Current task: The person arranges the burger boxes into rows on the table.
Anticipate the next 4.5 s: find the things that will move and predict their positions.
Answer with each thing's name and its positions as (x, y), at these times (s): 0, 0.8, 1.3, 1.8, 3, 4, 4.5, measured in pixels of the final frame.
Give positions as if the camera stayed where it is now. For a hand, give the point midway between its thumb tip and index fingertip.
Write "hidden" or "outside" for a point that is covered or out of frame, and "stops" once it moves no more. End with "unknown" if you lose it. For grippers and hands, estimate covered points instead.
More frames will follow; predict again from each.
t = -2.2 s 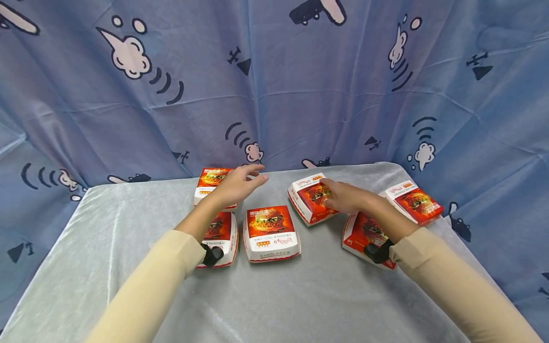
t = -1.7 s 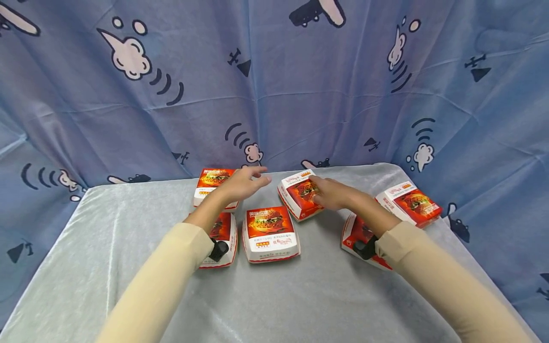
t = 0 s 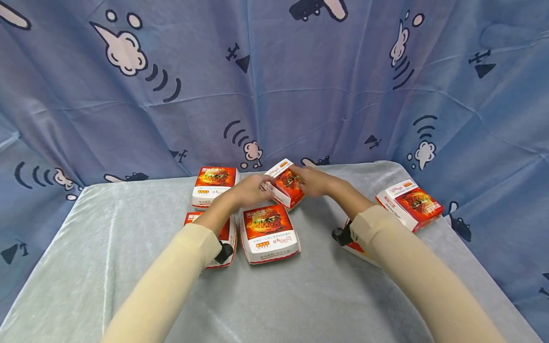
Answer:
red and white burger box: (286, 184) (285, 183) (285, 183) (284, 183) (281, 182) (278, 183) (272, 183)

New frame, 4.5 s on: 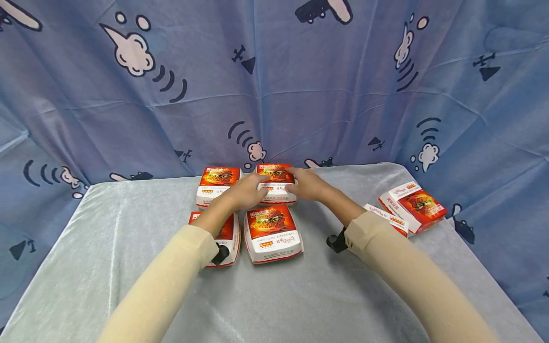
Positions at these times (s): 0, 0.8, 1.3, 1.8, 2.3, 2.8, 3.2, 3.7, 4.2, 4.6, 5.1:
red and white burger box: (377, 234) (377, 234) (377, 234) (377, 234) (377, 234) (375, 237) (371, 235) (358, 233) (353, 230) (352, 228) (350, 227)
left hand: (279, 183) (275, 186) (278, 178) (298, 186) (315, 195) (326, 201) (332, 205) (339, 213) (348, 228) (347, 232) (343, 230)
right hand: (295, 178) (293, 181) (302, 174) (340, 177) (369, 196) (379, 211) (375, 211) (361, 208) (352, 206) (348, 205) (344, 201)

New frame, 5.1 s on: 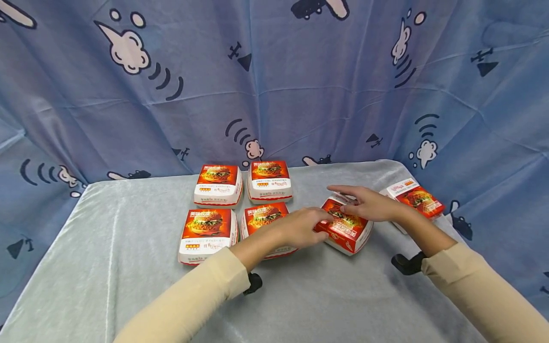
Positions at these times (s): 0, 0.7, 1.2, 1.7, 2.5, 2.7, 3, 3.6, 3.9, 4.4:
red and white burger box: (346, 224) (343, 224) (339, 222) (339, 221) (337, 221) (337, 221) (338, 221) (335, 220) (332, 221) (330, 221)
left hand: (341, 227) (339, 226) (339, 233) (335, 232) (337, 235) (335, 234) (331, 231) (326, 226) stops

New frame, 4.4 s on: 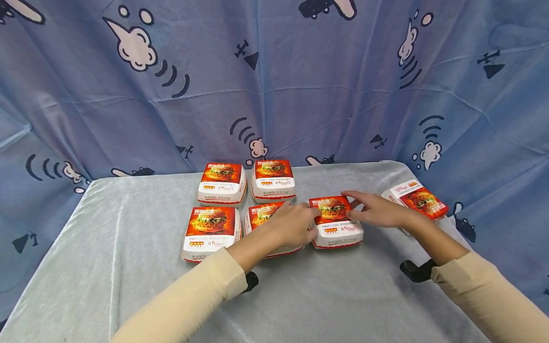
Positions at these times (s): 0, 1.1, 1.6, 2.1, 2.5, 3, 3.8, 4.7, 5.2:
red and white burger box: (416, 204) (416, 204) (416, 204) (411, 206) (408, 205) (399, 201) (374, 187) (357, 181) (357, 181)
left hand: (327, 223) (326, 222) (325, 213) (319, 196) (313, 188) (311, 175) (317, 175) stops
right hand: (351, 205) (351, 205) (379, 186) (436, 178) (435, 182) (420, 181) (393, 171) (376, 164) (383, 168)

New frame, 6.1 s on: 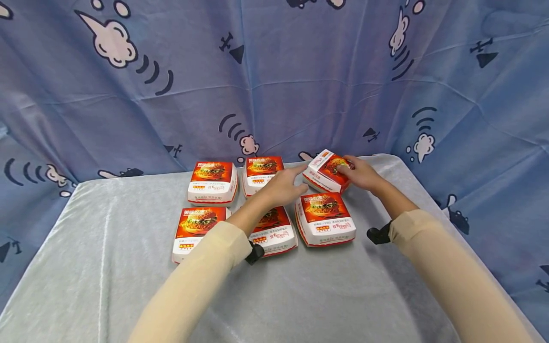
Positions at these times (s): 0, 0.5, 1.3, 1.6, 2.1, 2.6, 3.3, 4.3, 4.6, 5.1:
left hand: (317, 174) (320, 175) (319, 176) (321, 178) (322, 179) (323, 181) (327, 187) (326, 179) (327, 181) (327, 183)
right hand: (350, 162) (343, 160) (342, 163) (338, 165) (337, 164) (336, 169) (339, 169) (335, 165) stops

